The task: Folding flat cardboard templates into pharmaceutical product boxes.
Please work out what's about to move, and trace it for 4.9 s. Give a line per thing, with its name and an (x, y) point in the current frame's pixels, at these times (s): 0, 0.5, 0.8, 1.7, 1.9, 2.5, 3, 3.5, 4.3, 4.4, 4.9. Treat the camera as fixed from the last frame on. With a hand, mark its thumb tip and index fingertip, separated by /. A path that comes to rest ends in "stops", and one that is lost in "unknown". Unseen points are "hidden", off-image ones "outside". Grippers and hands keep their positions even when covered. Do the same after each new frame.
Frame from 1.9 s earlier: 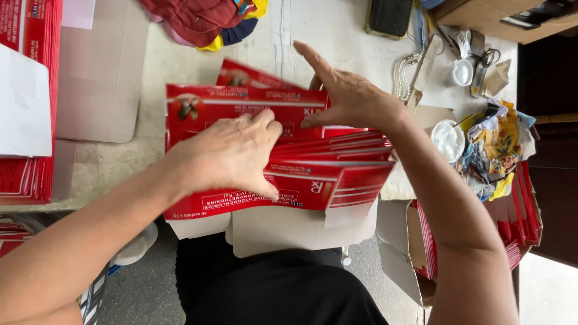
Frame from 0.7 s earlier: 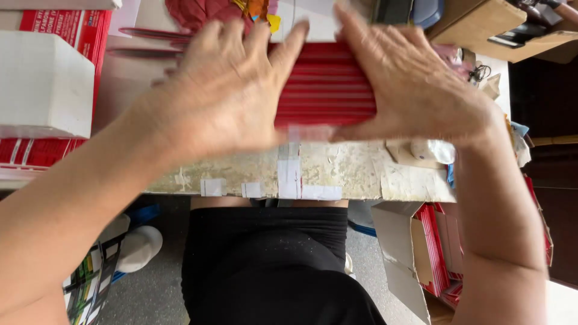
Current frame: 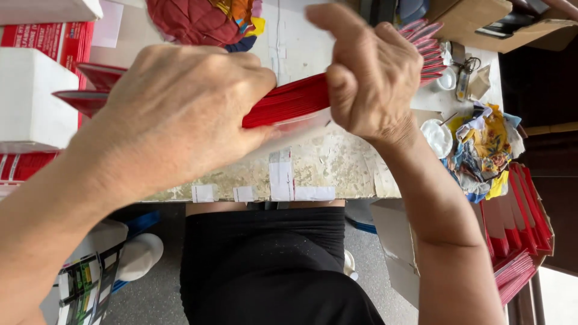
stack of flat red cartons: (275, 101) (222, 106) (207, 87) (233, 107) (234, 99) (217, 79) (209, 80) (214, 80) (209, 83) (218, 83) (221, 87)
left hand: (281, 129)/(246, 98) (209, 163)/(183, 35) (212, 149)/(174, 4) (169, 174)/(34, 52) (163, 178)/(94, 92) (153, 187)/outside (136, 176)/(10, 125) (155, 170)/(47, 109) (158, 177)/(30, 64) (164, 174)/(35, 61) (167, 163)/(45, 50)
right hand: (341, 66)/(332, 1) (287, 96)/outside (257, 164)/outside (344, 138)/outside (349, 123)/outside (334, 123)/outside (328, 109)/outside (327, 111)/outside (325, 112)/outside (325, 114)/outside (334, 115)/outside

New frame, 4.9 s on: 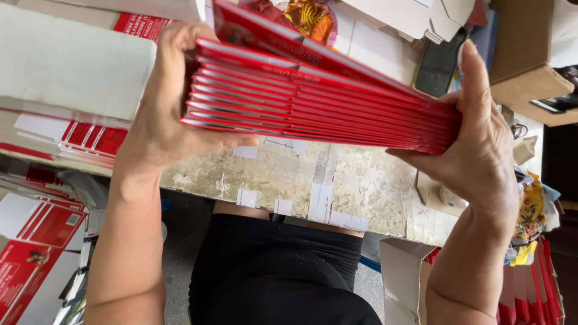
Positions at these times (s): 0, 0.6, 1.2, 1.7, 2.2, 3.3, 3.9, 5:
stack of flat red cartons: (316, 104) (337, 154) (314, 158) (311, 211) (321, 145) (308, 125) (303, 123) (302, 127)
multicoloured round cloth pad: (298, 18) (298, 18) (298, 18) (298, 18) (429, 58) (466, 156) (471, 158) (451, 143)
flat red printed carton: (316, 52) (337, 102) stops
left hand: (255, 154)/(208, 45) (277, 164)/(253, 95) (344, 171)/(386, 88) (326, 201)/(357, 168) (337, 176)/(426, 158) (339, 186)/(365, 157) (347, 214)/(362, 154) (338, 160)/(359, 151)
right hand: (391, 150)/(476, 57) (420, 207)/(487, 100) (388, 195)/(480, 109) (333, 64)/(320, 34) (451, 77)/(491, 24) (436, 199)/(458, 166) (431, 190)/(460, 150) (429, 182)/(439, 115)

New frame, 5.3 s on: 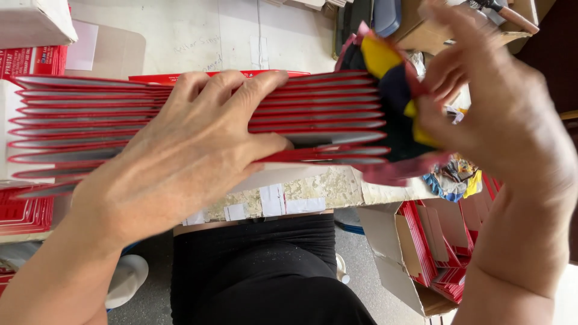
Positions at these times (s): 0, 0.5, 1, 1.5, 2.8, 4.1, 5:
stack of flat red cartons: (201, 125) (209, 163) (255, 162) (244, 163) (190, 145) (181, 138) (187, 148)
multicoloured round cloth pad: (393, 104) (296, 57) (275, 87) (275, 87) (429, 122) (335, 127) (424, 74)
left hand: (255, 162)/(281, 143) (259, 196)/(270, 119) (312, 166)/(321, 136) (276, 192)/(304, 132) (244, 185)/(288, 167) (247, 176)/(269, 166) (231, 185)/(299, 172)
right hand: (418, 105)/(424, 25) (368, 44)/(371, 21) (350, 204)/(381, 86) (456, 100)/(530, 29) (437, 148)/(534, 90) (316, 176)/(313, 120) (445, 64)/(431, 35)

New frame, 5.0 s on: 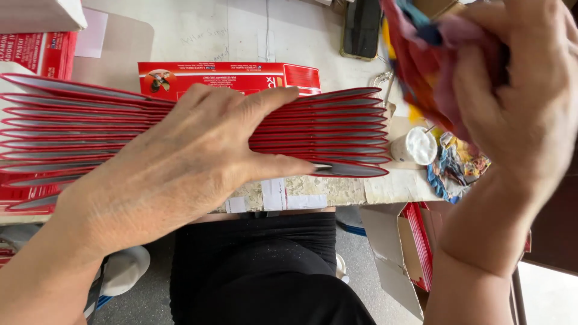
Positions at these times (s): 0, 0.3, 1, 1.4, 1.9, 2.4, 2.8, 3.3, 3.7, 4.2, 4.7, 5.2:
stack of flat red cartons: (194, 137) (204, 145) (284, 212) (296, 190) (301, 165) (288, 166) (283, 166) (280, 159) (291, 162) (279, 152) (263, 167) (260, 177)
multicoloured round cloth pad: (438, 68) (270, 76) (270, 76) (258, 87) (202, 111) (182, 147) (208, 134) (126, 74) (230, 143) (271, 22) (241, 62) (241, 62)
left hand: (237, 176)/(306, 165) (275, 173)/(272, 110) (212, 57)/(230, 48) (263, 108)/(267, 96) (173, 131)/(147, 78) (176, 156)/(170, 135) (207, 157)/(183, 118) (122, 181)/(119, 135) (201, 216)/(198, 188) (233, 98)/(227, 25) (220, 198)/(189, 153) (246, 213)/(216, 172)
right hand: (460, 59)/(447, 28) (331, 95)/(353, 9) (377, 211)/(415, 130) (382, 207)/(422, 116) (371, 191)/(420, 96) (363, 191)/(402, 98) (359, 193)/(395, 97) (360, 193)/(398, 100) (359, 186)/(398, 97) (352, 188)/(399, 93) (363, 185)/(399, 96) (237, 182)/(241, 104)

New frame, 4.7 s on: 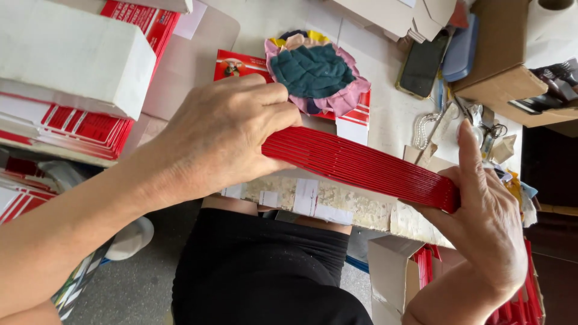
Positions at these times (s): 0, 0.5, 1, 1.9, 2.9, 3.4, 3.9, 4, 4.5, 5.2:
stack of flat red cartons: (334, 158) (346, 162) (346, 162) (335, 134) (356, 136) (347, 157) (352, 146) (358, 152) (358, 147) (346, 128)
multicoloured round cloth pad: (313, 72) (313, 72) (313, 72) (313, 72) (313, 72) (327, 67) (297, 93) (286, 103) (294, 93) (207, 49)
left hand: (296, 173)/(286, 126) (318, 191)/(306, 148) (279, 194)/(286, 141) (269, 171)/(225, 57) (198, 107)/(234, 8) (322, 72)/(324, 60) unknown
right hand: (411, 202)/(477, 127) (329, 159)/(354, 94) (411, 167)/(410, 109) (402, 192)/(502, 100) (418, 186)/(509, 100) (419, 195)/(495, 119) (416, 192)/(491, 107) (415, 191)/(491, 102) (415, 187)/(475, 100) (412, 182)/(476, 101)

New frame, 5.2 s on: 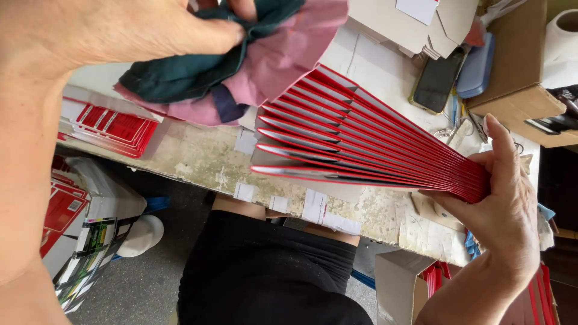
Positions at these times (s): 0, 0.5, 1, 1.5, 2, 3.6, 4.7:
stack of flat red cartons: (361, 140) (367, 148) (364, 144) (363, 139) (364, 148) (14, 141) (41, 86)
multicoloured round cloth pad: (235, 59) (299, 102) (311, 89) (224, 69) (292, 52) stops
left hand: (238, 43)/(249, 26) (303, 117)/(301, 87) (301, 87)/(304, 74) (247, 54)/(241, 55) (331, 189)/(330, 87) outside outside

